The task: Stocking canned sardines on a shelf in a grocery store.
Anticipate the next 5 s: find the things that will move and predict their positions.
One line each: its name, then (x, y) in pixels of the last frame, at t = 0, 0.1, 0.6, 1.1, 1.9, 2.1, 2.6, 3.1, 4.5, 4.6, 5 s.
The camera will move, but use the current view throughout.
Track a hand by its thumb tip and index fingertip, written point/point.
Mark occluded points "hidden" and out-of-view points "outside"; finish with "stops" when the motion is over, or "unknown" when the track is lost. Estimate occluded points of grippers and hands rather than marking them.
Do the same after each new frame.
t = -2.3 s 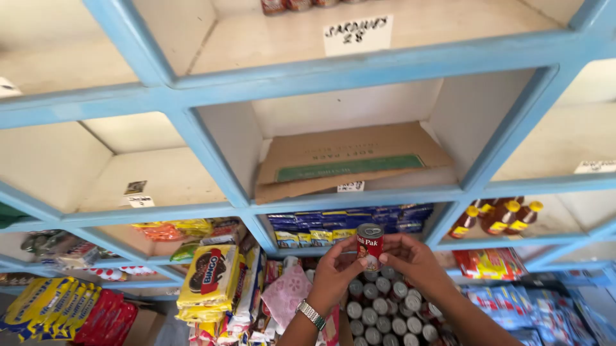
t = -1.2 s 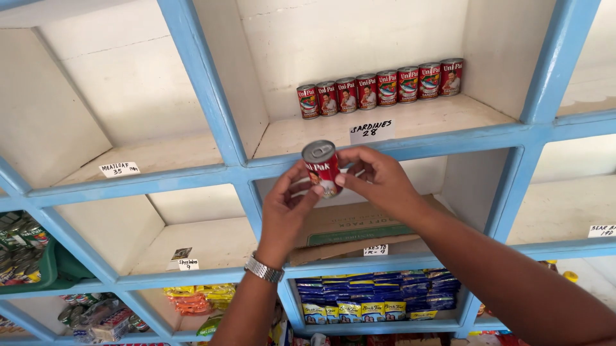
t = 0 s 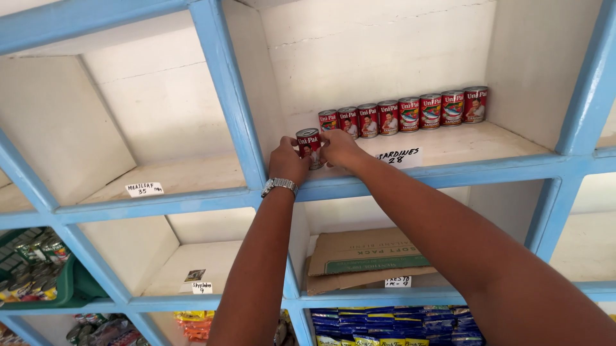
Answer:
red Uni-Pak sardine can: (310, 149) (310, 149) (310, 146) (320, 143) (304, 138) (304, 137) (314, 129) (327, 125) (321, 119) (320, 119) (329, 121)
left hand: (313, 157)/(295, 145) (314, 156)/(294, 144) (318, 154)/(302, 147) (321, 159)/(316, 154) (315, 153)/(314, 148) (315, 151)/(313, 145) (314, 150)/(313, 142) (312, 150)/(314, 151) (311, 145)/(315, 139) (310, 146)/(314, 137) (300, 134)/(292, 120)
right hand: (320, 152)/(315, 143) (321, 150)/(316, 141) (323, 157)/(316, 145) (331, 165)/(329, 156) (334, 170)/(321, 154) (338, 160)/(322, 146) (340, 156)/(327, 143) (349, 147)/(328, 140) (333, 155)/(313, 142) (333, 154)/(315, 141) (342, 133)/(328, 133)

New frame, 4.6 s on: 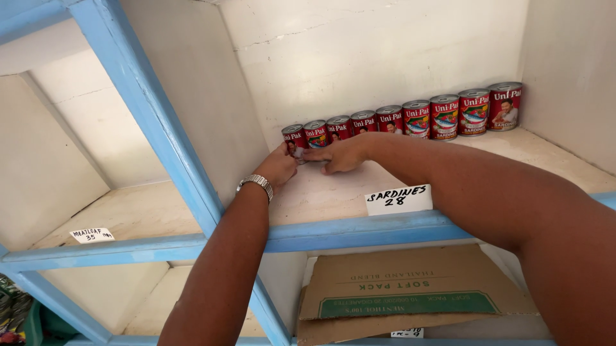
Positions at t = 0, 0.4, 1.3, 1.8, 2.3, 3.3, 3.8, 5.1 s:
left hand: (296, 162)/(301, 150) (282, 149)/(272, 130) (322, 262)/(332, 232) outside outside outside outside outside
right hand: (322, 174)/(301, 157) (330, 152)/(314, 150) outside outside outside outside outside outside

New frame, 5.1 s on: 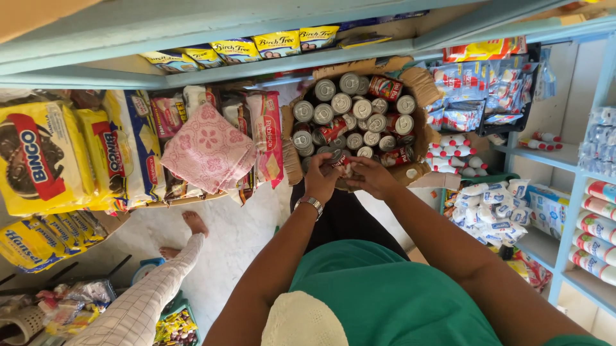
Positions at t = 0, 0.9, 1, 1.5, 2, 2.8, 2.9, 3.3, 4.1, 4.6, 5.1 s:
red Uni-Pak sardine can: (343, 165) (344, 165) (341, 157) (321, 157) (300, 145) hidden hidden hidden hidden hidden hidden
left hand: (341, 168)/(331, 155) (342, 175)/(328, 152) (339, 166)/(329, 151) (324, 172)/(309, 147) (301, 183)/(276, 133) unknown
right hand: (355, 163)/(349, 158) (358, 170)/(355, 160) (356, 163)/(352, 153) (341, 159)/(336, 144) (325, 146)/(317, 125) unknown

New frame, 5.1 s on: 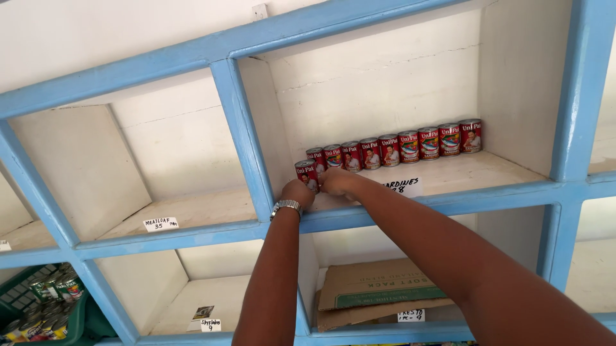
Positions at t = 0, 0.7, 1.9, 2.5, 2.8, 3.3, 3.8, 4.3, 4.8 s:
red Uni-Pak sardine can: (307, 177) (306, 173) (305, 167) (307, 165) (308, 168) (325, 162) hidden hidden hidden
left hand: (314, 184)/(304, 191) (314, 186)/(309, 180) (318, 187)/(312, 176) (321, 187)/(313, 172) (316, 183)/(314, 180) (325, 167)/(323, 156) outside/(447, 345) outside outside
right hand: (324, 190)/(318, 190) (319, 185)/(316, 180) (328, 189)/(312, 180) (324, 191)/(313, 178) (325, 175)/(316, 170) (354, 187)/(332, 169) outside outside outside

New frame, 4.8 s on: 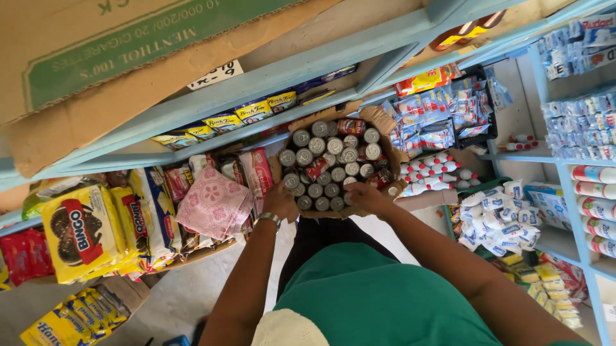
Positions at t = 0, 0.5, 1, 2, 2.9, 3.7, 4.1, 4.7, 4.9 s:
red Uni-Pak sardine can: hidden (301, 183) (310, 191) (321, 193) (319, 203) (305, 201) (301, 190) (294, 171) (296, 163)
left hand: (291, 194)/(289, 188) (315, 209)/(305, 184) (304, 198)/(291, 175) (318, 198)/(309, 191) (317, 209)/(312, 199) (305, 214)/(295, 195) unknown
right hand: (348, 195)/(343, 188) (317, 188)/(316, 183) (321, 197)/(318, 195) (326, 200)/(326, 188) (328, 205)/(324, 194) (317, 206)/(312, 193) unknown

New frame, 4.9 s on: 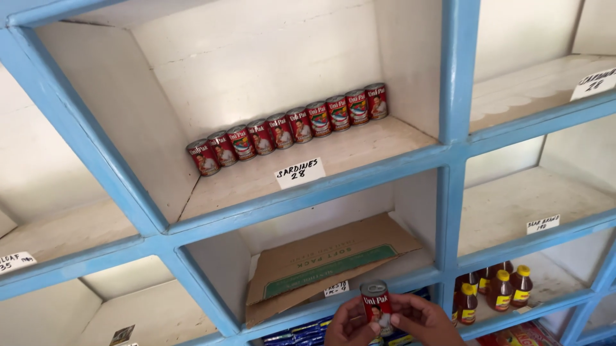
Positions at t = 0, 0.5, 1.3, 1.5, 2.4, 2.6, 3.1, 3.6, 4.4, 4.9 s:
red Uni-Pak sardine can: (377, 308) (385, 256) (377, 140) (374, 130) (371, 134) (371, 134) (373, 130) (369, 130) (370, 129) (372, 134)
left hand: (374, 324)/(364, 299) (384, 274)/(372, 249) (376, 159)/(362, 135) (374, 146)/(359, 123) (367, 152)/(356, 136) (364, 153)/(358, 135) (363, 144)/(361, 135) (360, 143)/(363, 136) (362, 143)/(366, 146) (364, 143)/(367, 144)
right hand: (395, 317)/(389, 298) (406, 265)/(399, 249) (395, 150)/(389, 134) (390, 137)/(386, 124) (390, 145)/(384, 137) (389, 146)/(384, 142) (388, 147)/(387, 149) (384, 155)/(384, 151) (376, 153)/(376, 150) (376, 155)/(377, 152)

